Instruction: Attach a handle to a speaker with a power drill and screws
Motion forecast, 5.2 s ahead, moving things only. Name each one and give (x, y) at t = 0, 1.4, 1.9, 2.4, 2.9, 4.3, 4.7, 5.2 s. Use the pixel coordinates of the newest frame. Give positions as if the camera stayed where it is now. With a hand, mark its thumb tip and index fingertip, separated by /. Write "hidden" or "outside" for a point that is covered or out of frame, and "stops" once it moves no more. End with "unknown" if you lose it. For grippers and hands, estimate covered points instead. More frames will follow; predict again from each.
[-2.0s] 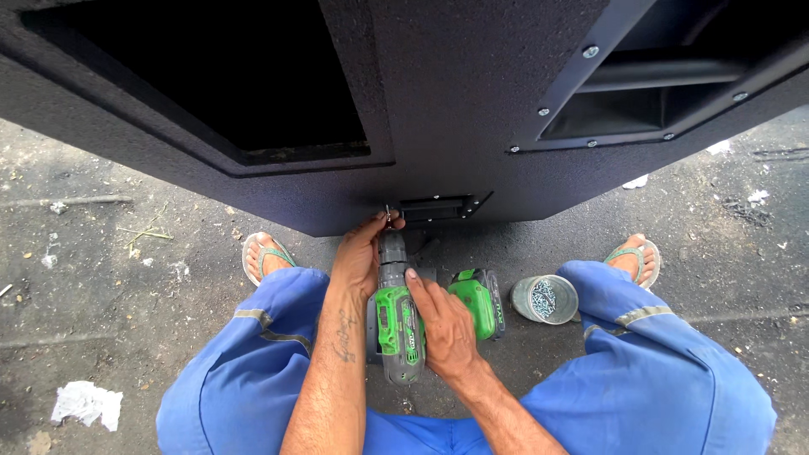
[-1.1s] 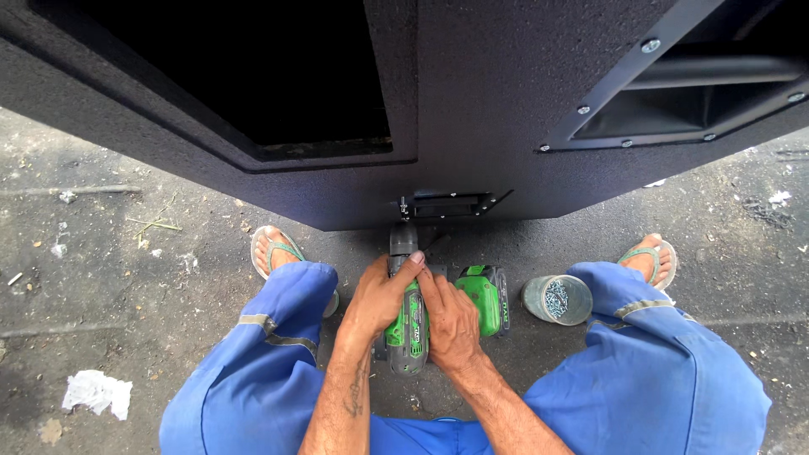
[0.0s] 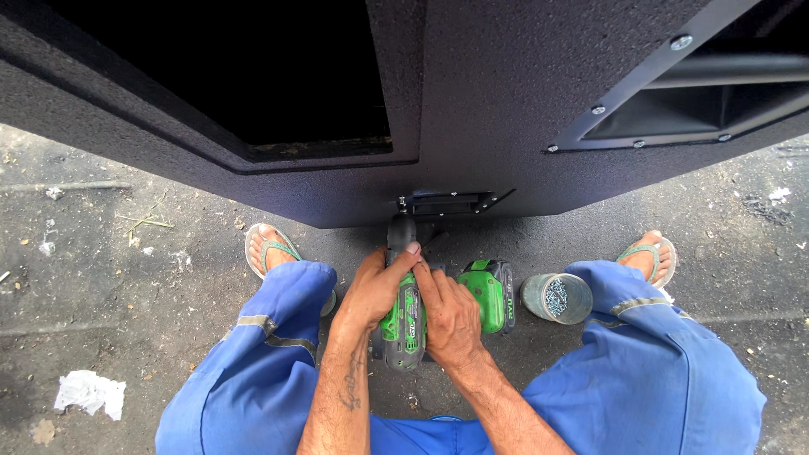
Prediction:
green cordless drill: (411, 310) outside outside outside outside outside outside (794, 424)
handful of silver screws: hidden hidden (566, 293) (566, 290) hidden (574, 306) (599, 300) (528, 279)
left hand: (417, 241)/(410, 262) (542, 306)/(535, 306) (569, 299)/(568, 296) (566, 302)/(566, 289) (559, 309)/(554, 303) (582, 296)/(583, 310) (610, 291)/(605, 304) (558, 302)/(561, 290)
right hand: (419, 293)/(414, 259) outside outside outside outside outside outside (738, 435)/(729, 374)

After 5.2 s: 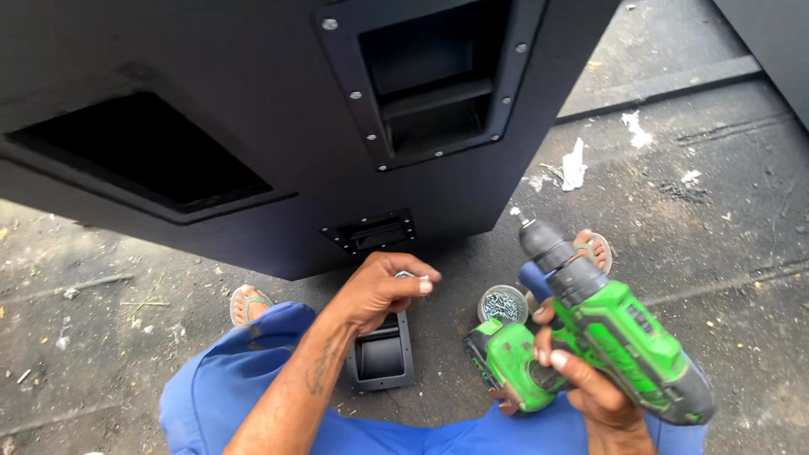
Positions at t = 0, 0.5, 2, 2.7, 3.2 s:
green cordless drill: (594, 339) (471, 376) (429, 309) stops
silver screw: hidden (382, 285) (400, 222) stops
left hand: (431, 288)/(437, 281) (375, 285)/(385, 279) (398, 224)/(413, 225) (396, 219)/(414, 223) (436, 259)/(428, 280)
right hand: (557, 357)/(552, 313) (447, 402)/(469, 323) (425, 312)/(442, 273) (414, 311)/(442, 271) (422, 316)/(444, 281)

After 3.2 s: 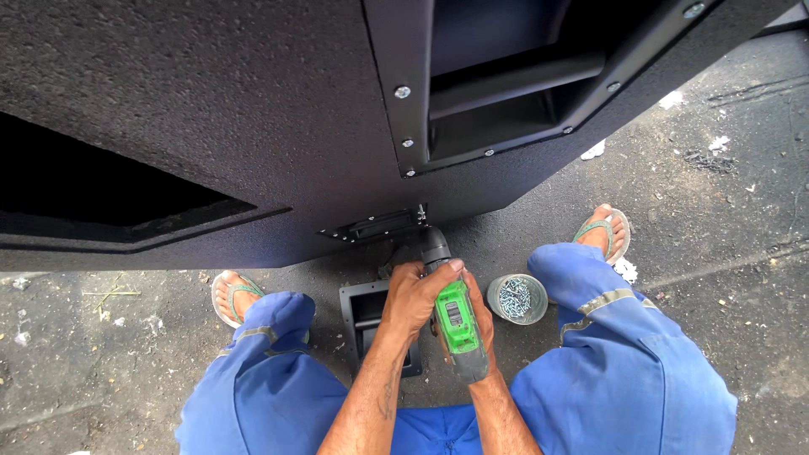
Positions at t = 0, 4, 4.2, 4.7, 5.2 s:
black recessed speaker handle: (369, 326) (63, 149) (81, 143) (103, 128) (40, 155)
left hand: (467, 264)/(455, 286) (169, 168)/(118, 174) (163, 170)/(128, 161) (177, 155)/(144, 155) (234, 228)/(181, 260)
right hand: (440, 315)/(466, 277) (713, 294)/(723, 249) (625, 329)/(634, 285) (593, 353)/(596, 310) (593, 431)/(596, 385)

